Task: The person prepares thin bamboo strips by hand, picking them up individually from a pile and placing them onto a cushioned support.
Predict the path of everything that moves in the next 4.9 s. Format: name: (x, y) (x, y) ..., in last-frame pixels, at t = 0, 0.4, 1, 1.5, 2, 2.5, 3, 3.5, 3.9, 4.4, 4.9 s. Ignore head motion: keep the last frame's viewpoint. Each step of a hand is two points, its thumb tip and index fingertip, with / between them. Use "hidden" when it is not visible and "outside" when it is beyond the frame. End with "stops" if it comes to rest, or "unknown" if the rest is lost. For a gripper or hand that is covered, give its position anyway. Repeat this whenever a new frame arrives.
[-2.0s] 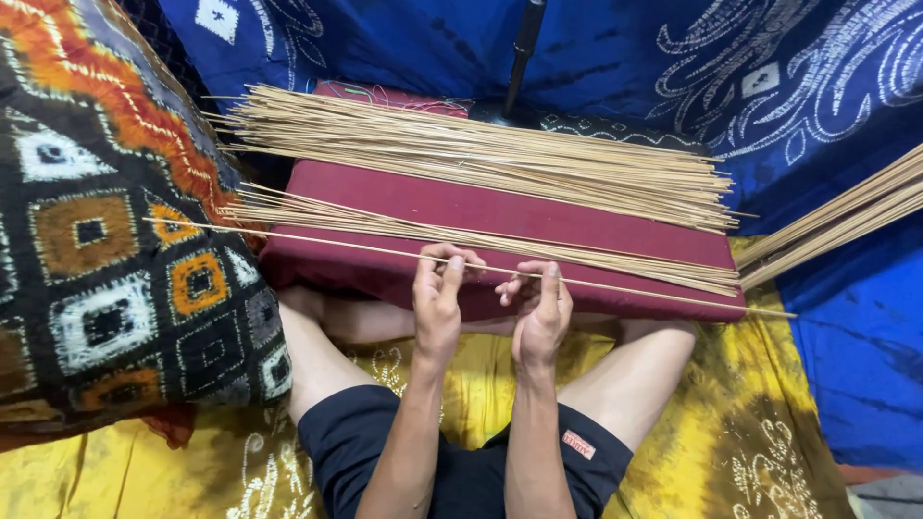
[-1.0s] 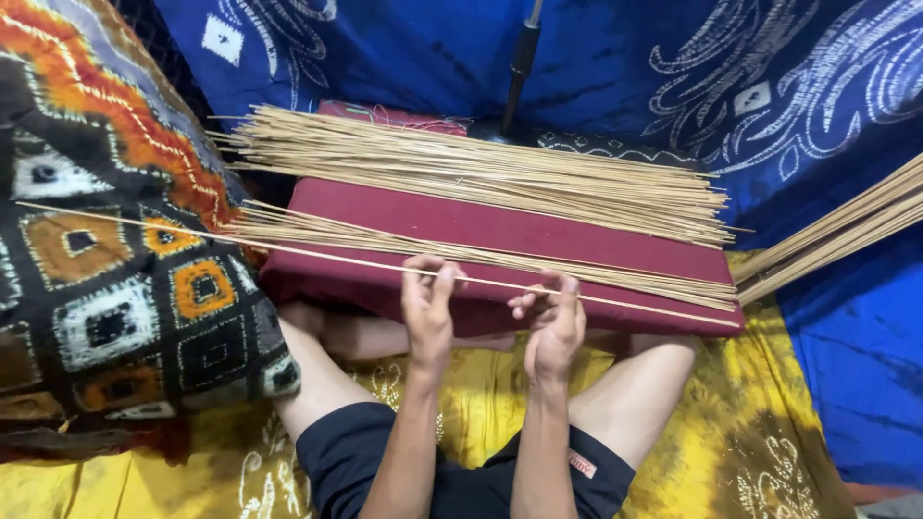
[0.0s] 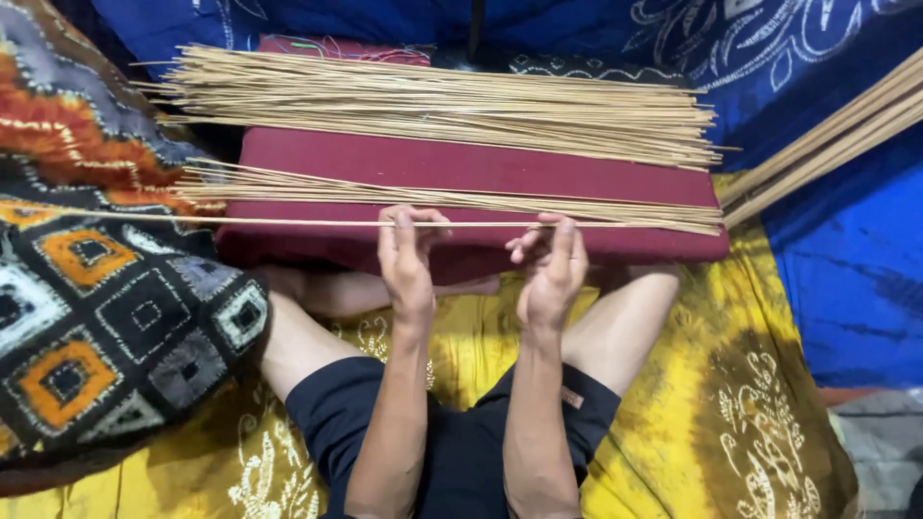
thin bamboo strip: (325, 222) (322, 222) (356, 186) hidden hidden hidden hidden hidden hidden hidden hidden
thin bamboo strip: hidden hidden hidden hidden hidden hidden hidden hidden hidden (474, 130) (510, 243)
left hand: (398, 213)/(419, 215) (427, 215)/(444, 221) (444, 195)/(471, 198) (432, 197)/(450, 199) (428, 190)/(447, 196) (430, 196)/(446, 209) (448, 121)/(449, 115) (425, 123)/(426, 120) (427, 115)/(428, 113) (405, 127)/(392, 118) (458, 230)/(424, 210)
right hand: (571, 224)/(544, 216) (571, 229)/(549, 219) (581, 214)/(560, 210) (580, 206)/(555, 214) (574, 202)/(543, 218) (569, 198)/(542, 218) (530, 121)/(524, 107) (522, 116)/(518, 114) (523, 113)/(522, 111) (549, 143)/(545, 136) (550, 229)/(576, 210)

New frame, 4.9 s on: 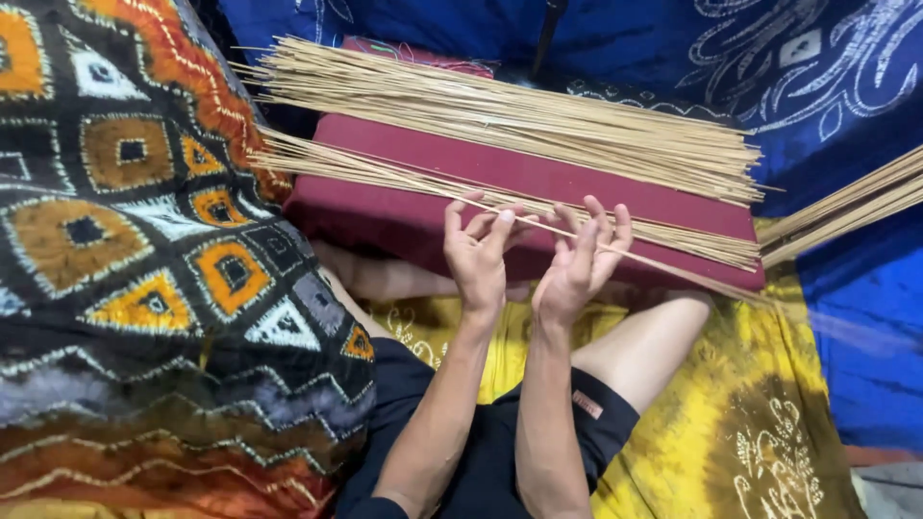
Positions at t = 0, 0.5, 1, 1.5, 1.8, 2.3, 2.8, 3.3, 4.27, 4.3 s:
thin bamboo strip: (555, 231) (582, 245) (604, 245) (620, 240) (627, 249) (636, 246) (635, 241) (640, 246) (569, 235) (554, 231)
left hand: (510, 212)/(480, 190) (453, 202)/(468, 190) (494, 209)/(489, 174) (465, 206)/(468, 165) (465, 208)/(461, 168) (483, 214)/(482, 170) (471, 213)/(457, 167) (485, 214)/(473, 170) (474, 209)/(446, 168) (486, 211)/(453, 169)
right hand: (596, 222)/(621, 209) (588, 226)/(628, 210) (559, 220)/(600, 201) (544, 216)/(583, 193) (543, 220)/(589, 198) (530, 219)/(573, 196) (542, 222)/(556, 191) (573, 222)/(555, 194) (561, 213)/(549, 191) (556, 213)/(543, 191)

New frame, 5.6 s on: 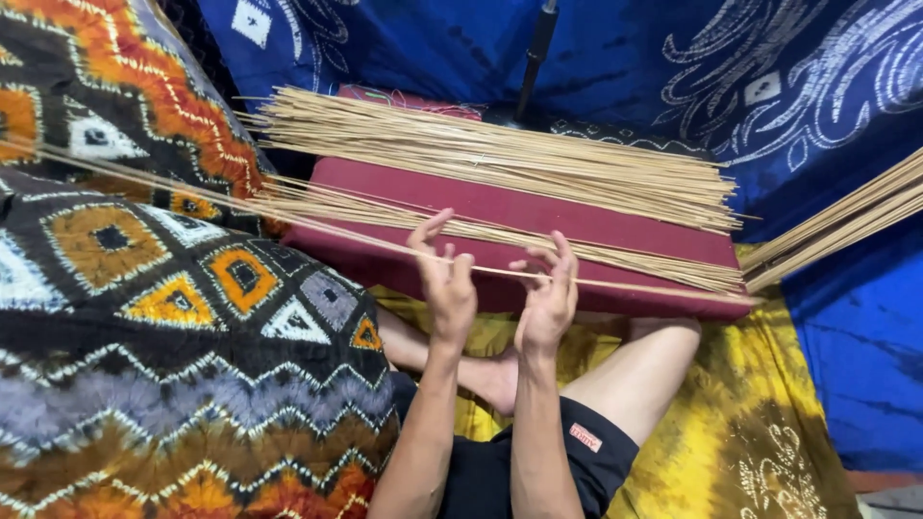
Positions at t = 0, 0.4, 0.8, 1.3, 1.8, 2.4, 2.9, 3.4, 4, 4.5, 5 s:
thin bamboo strip: (382, 244) (350, 237) (345, 228) (313, 223) (296, 226) (286, 227) (333, 234) (401, 243) (524, 268) (558, 271) (560, 272)
left hand: (468, 254)/(440, 219) (486, 258)/(452, 220) (482, 256)/(467, 228) (498, 253)/(475, 222) (501, 251)/(474, 217) (484, 253)/(465, 216) (510, 258)/(508, 228) (458, 243)/(465, 222) (453, 247)/(461, 227) (423, 243)/(442, 241) (435, 245)/(451, 241)
right hand: (569, 260)/(557, 233) (557, 256)/(550, 228) (562, 262)/(547, 229) (552, 256)/(533, 227) (559, 259)/(546, 228) (550, 265)/(515, 240) (574, 267)/(556, 235) (613, 266)/(601, 246) (583, 265)/(563, 257) (593, 266)/(567, 269) (567, 261)/(553, 251)

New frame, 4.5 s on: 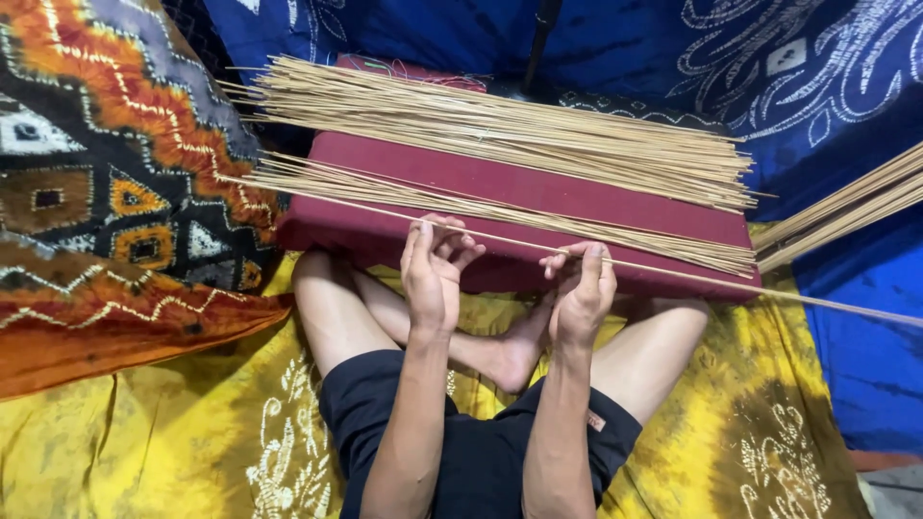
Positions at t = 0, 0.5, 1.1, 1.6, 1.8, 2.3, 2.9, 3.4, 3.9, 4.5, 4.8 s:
thin bamboo strip: (562, 252) (565, 254) (575, 254) (584, 257) (585, 254) (604, 255) (621, 273) (634, 267) (641, 276) (649, 281) (649, 276)
left hand: (423, 223)/(443, 221) (436, 226)/(452, 222) (445, 228)/(454, 220) (444, 226)/(463, 227) (446, 224)/(467, 227) (456, 226)/(466, 222) (464, 227)/(466, 216) (460, 233)/(456, 210) (445, 234)/(442, 205) (459, 235)/(460, 203) (459, 234)/(462, 203)
right hand: (600, 248)/(572, 250) (572, 243)/(559, 231) (568, 244)/(548, 240) (572, 244)/(546, 245) (574, 242)/(549, 241) (543, 239)/(534, 240) (529, 237)/(512, 245) (524, 241)/(513, 245) (536, 244)/(533, 234) (509, 245)/(529, 228) (511, 245)/(531, 226)

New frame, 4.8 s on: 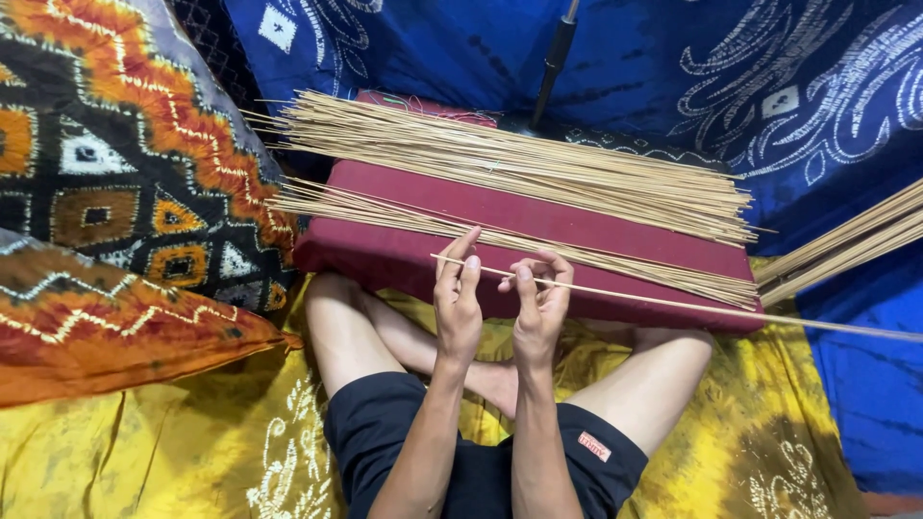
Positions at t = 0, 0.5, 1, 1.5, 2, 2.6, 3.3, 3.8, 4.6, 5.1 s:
thin bamboo strip: (656, 301) (649, 296) (623, 283) (582, 284) (513, 278) (478, 273) (424, 260) (388, 253) (351, 239) (325, 235)
left hand: (474, 256)/(477, 227) (460, 257)/(457, 224) (450, 256)/(413, 222) (478, 262)/(442, 227) (457, 257)/(423, 234) (478, 267)/(448, 242) (468, 258)/(437, 236) (468, 260)/(438, 243) (482, 261)/(454, 242) (487, 256)/(460, 239)
right hand: (523, 269)/(542, 251) (524, 267)/(524, 249) (550, 266)/(540, 244) (546, 264)/(533, 242) (565, 268)/(560, 245) (561, 267)/(547, 246) (573, 271)/(561, 246) (572, 269)/(556, 242) stops

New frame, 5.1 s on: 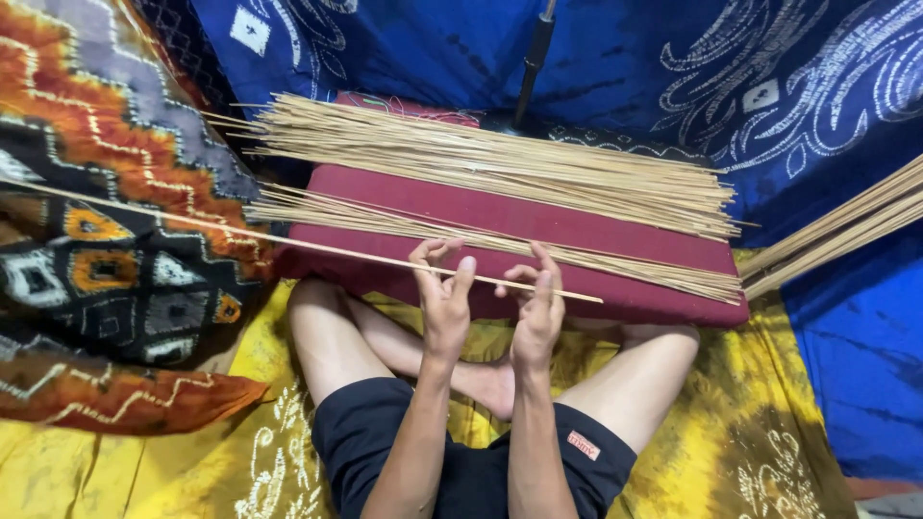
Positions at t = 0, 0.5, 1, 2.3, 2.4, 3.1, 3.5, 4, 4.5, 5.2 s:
thin bamboo strip: (303, 244) (307, 243) (363, 239) (551, 286) (559, 284) (590, 280) (581, 277) (549, 271) (478, 266) (395, 250)
left hand: (469, 261)/(441, 244) (449, 258)/(443, 240) (444, 254)/(456, 250) (434, 253)/(456, 250) (413, 252)/(429, 245) (402, 253)/(410, 238) (392, 248)/(404, 238) (354, 246)/(353, 234) (353, 243)/(370, 223) (369, 241)/(386, 220)
right hand: (551, 273)/(537, 244) (558, 275)/(534, 252) (603, 284)/(564, 276) (570, 272)/(539, 277) (581, 272)/(553, 276) (593, 273)/(572, 270) (552, 264)/(527, 267) (569, 265)/(550, 260) (574, 265)/(547, 263) (577, 269)/(553, 269)

